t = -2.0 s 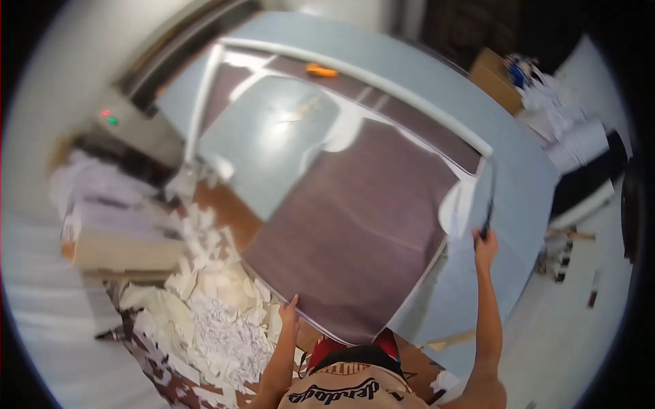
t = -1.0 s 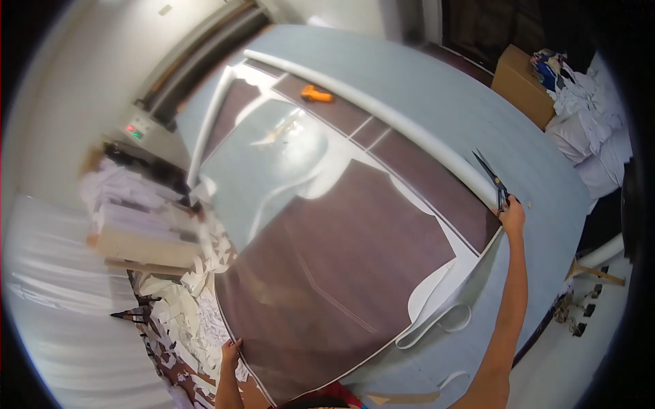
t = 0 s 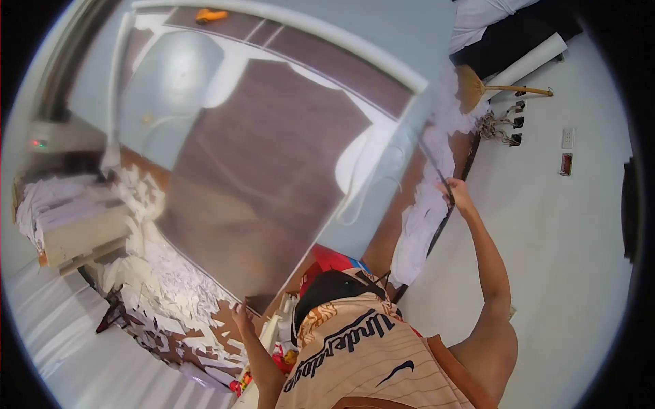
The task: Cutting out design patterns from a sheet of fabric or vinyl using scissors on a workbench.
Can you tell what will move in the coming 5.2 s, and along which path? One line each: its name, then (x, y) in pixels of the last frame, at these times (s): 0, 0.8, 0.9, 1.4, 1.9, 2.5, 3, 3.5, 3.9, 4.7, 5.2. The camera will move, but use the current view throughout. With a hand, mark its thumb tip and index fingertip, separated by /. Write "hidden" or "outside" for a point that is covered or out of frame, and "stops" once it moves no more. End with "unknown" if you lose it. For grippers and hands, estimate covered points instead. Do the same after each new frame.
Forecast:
black tailor scissors: (439, 174) (412, 142) (414, 139) (423, 133) (417, 131) (399, 118) (380, 102) (361, 86) (341, 69) (323, 57) (315, 53)
brown shirt-shaped fabric panel: (264, 179) (288, 130) (291, 128) (302, 132) (303, 132) (300, 129) (300, 130) (288, 121) (284, 116) (276, 114) (277, 116)
long white fabric strip: (360, 194) (360, 194) (356, 187) (352, 183) (353, 182) (352, 185) (353, 184) (357, 185) (358, 183) stops
left hand: (244, 299)/(239, 299) (385, 130)/(391, 137) (385, 124)/(390, 132) (389, 127)/(393, 133) (387, 127)/(393, 133) (385, 128)/(391, 134) (385, 130)/(390, 134) (386, 129)/(391, 134) stops
right hand: (435, 181)/(443, 189) (418, 162)/(429, 166) (420, 158)/(431, 161) (434, 149)/(443, 151) (427, 147)/(436, 148) (407, 131)/(416, 134) (385, 115)/(395, 118) (364, 97)/(378, 100) (339, 77)/(351, 82) (323, 64)/(338, 67) (313, 61)/(330, 63)

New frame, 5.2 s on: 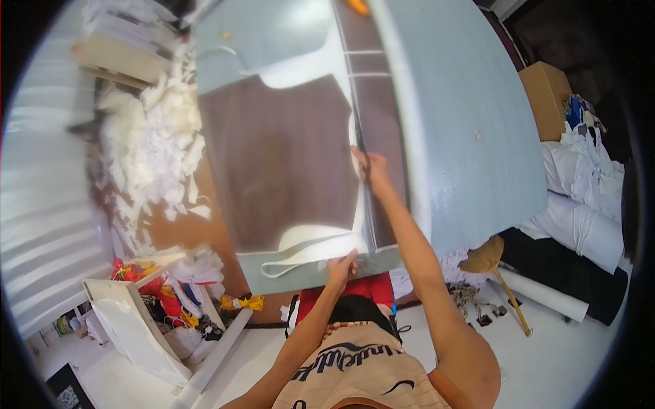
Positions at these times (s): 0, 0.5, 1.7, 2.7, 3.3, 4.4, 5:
black tailor scissors: (362, 144) (358, 109) (350, 41) (377, 173) (351, 136) (352, 116) (332, 58)
brown shirt-shaped fabric panel: (281, 162) (283, 151) (281, 141) (282, 154) (275, 157) (281, 156) (282, 157)
right hand: (352, 149)/(364, 164) (347, 112)/(360, 128) (338, 40)/(349, 50) (378, 190)/(392, 201) (345, 144)/(363, 156) (345, 125)/(358, 135) (325, 69)/(336, 80)

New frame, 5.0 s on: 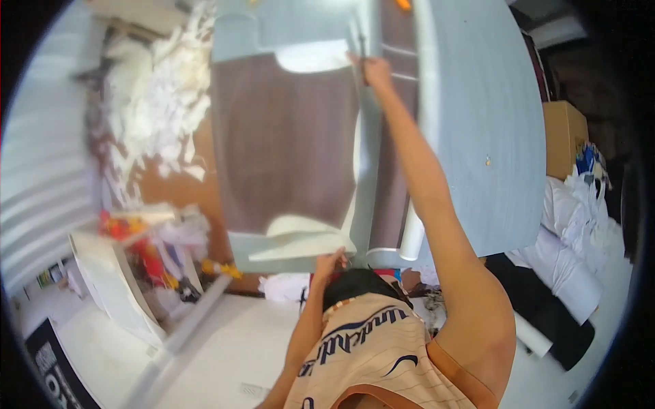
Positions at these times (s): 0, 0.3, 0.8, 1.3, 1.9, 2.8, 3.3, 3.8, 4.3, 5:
black tailor scissors: (362, 53) (373, 167) (359, 251) (375, 251) (358, 202) (345, 266) (326, 252) (324, 253) (326, 240) (328, 238)
brown shirt-shaped fabric panel: (287, 143) (269, 155) (275, 176) (277, 182) (273, 174) (267, 184) (275, 183) (275, 181) (275, 186) (279, 182)
long white fabric strip: (299, 246) (290, 241) (293, 258) (312, 263) (318, 248) stops
left hand: (344, 251)/(345, 255) (329, 242)/(334, 247) (331, 250)/(338, 251) (341, 245)/(341, 247) (354, 280)/(352, 274) (309, 216)/(314, 217) (316, 215)/(320, 217) stops
right hand: (353, 62)/(361, 77) (371, 188)/(384, 196) (374, 268)/(387, 269) (380, 270)/(390, 272) (347, 220)/(353, 221) (328, 273)/(336, 273) (312, 273)/(317, 273) (312, 275)/(315, 277) (312, 260)/(315, 263) (315, 256)/(320, 261)

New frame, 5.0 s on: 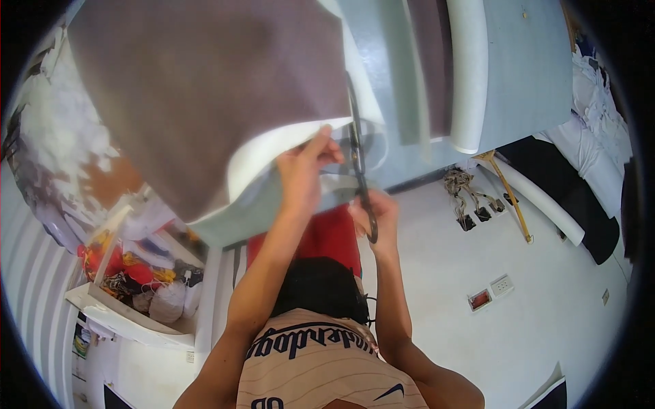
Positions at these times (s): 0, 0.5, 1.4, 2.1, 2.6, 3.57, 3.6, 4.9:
black tailor scissors: (358, 162) (364, 129) (383, 186) (381, 154) (385, 145) (380, 150) (379, 151) (240, 191)
brown shirt-shaped fabric panel: (210, 80) (210, 73) (184, 87) (208, 124) (232, 119) (233, 121) (232, 122) (169, 142)
left hand: (326, 129)/(329, 132) (330, 136)/(333, 137) (313, 135)/(321, 137) (309, 159)/(314, 149) (318, 157)/(321, 148) (298, 170)/(302, 159) (298, 171)/(302, 160) (308, 197)/(316, 184)
right hand: (344, 206)/(356, 211) (348, 172)/(360, 180) (387, 246)/(397, 239) (425, 205)/(443, 176) (430, 187)/(446, 158) (426, 189)/(441, 165) (425, 189)/(440, 166) (277, 199)/(257, 150)

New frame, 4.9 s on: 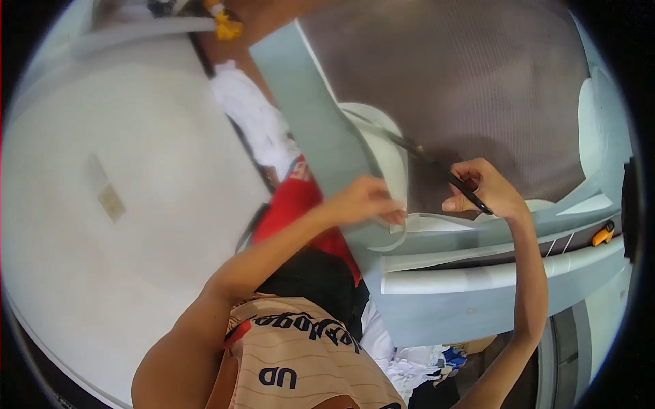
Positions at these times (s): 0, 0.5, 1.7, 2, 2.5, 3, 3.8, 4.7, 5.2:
black tailor scissors: (425, 157) (442, 220) (541, 314) outside hidden hidden hidden hidden hidden
brown shirt-shaped fabric panel: (461, 87) (486, 76) (561, 133) (614, 211) hidden hidden (606, 134) hidden hidden
curved white fabric offcut: hidden hidden (623, 207) hidden hidden hidden (542, 9) hidden hidden
left hand: (398, 204)/(403, 207) (345, 232)/(366, 217) (501, 59)/(532, 47) (545, 35)/(569, 39) (267, 26)/(334, 71) (576, 57)/(592, 85) unknown
right hand: (440, 210)/(468, 196) (451, 267)/(479, 263) (528, 295)/(513, 312) (536, 401)/(527, 408) unknown

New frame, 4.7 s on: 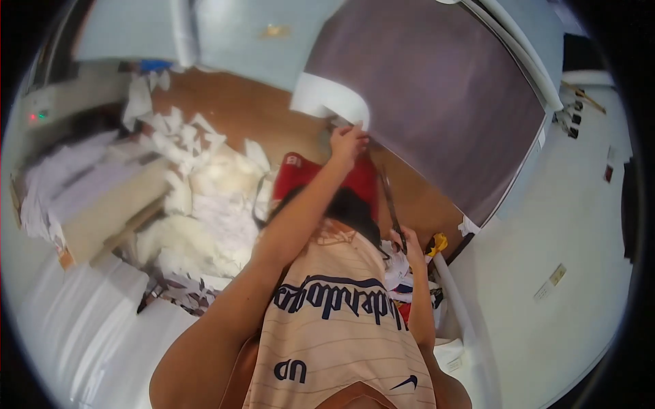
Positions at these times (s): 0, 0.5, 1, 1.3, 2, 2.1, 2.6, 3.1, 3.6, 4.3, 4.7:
black tailor scissors: (392, 210) (398, 219) (389, 174) (387, 171) (391, 150) (393, 145) (370, 116) (345, 113) (328, 117) (335, 118) (452, 156)
brown shirt-shaped fabric panel: (430, 97) (437, 80) (436, 79) (440, 87) (429, 75) (428, 73) (412, 68) (400, 68) (396, 69) (402, 61) (432, 83)
curved white fabric offcut: (332, 99) (343, 115) (346, 104) (346, 109) (334, 108) (333, 106) (316, 109) (307, 120) (300, 126) (285, 160) hidden
left hand: (361, 123)/(356, 127) (375, 129)/(374, 137) (374, 123)/(374, 126) (377, 128)/(376, 130) (363, 125)/(365, 130) (364, 125)/(366, 130) (352, 129)/(356, 131) (344, 138)/(348, 140) (335, 144)/(339, 148) (293, 145)/(316, 135) (282, 83)/(276, 92)
right hand: (392, 231)/(395, 239) (394, 238)/(397, 244) (389, 190)/(387, 200) (381, 181)/(380, 192) (393, 170)/(404, 179) (396, 166)/(408, 173) (395, 129)/(400, 136) (360, 126)/(374, 124) (346, 129)/(358, 126) (346, 135)/(367, 128) (440, 183)/(449, 189)

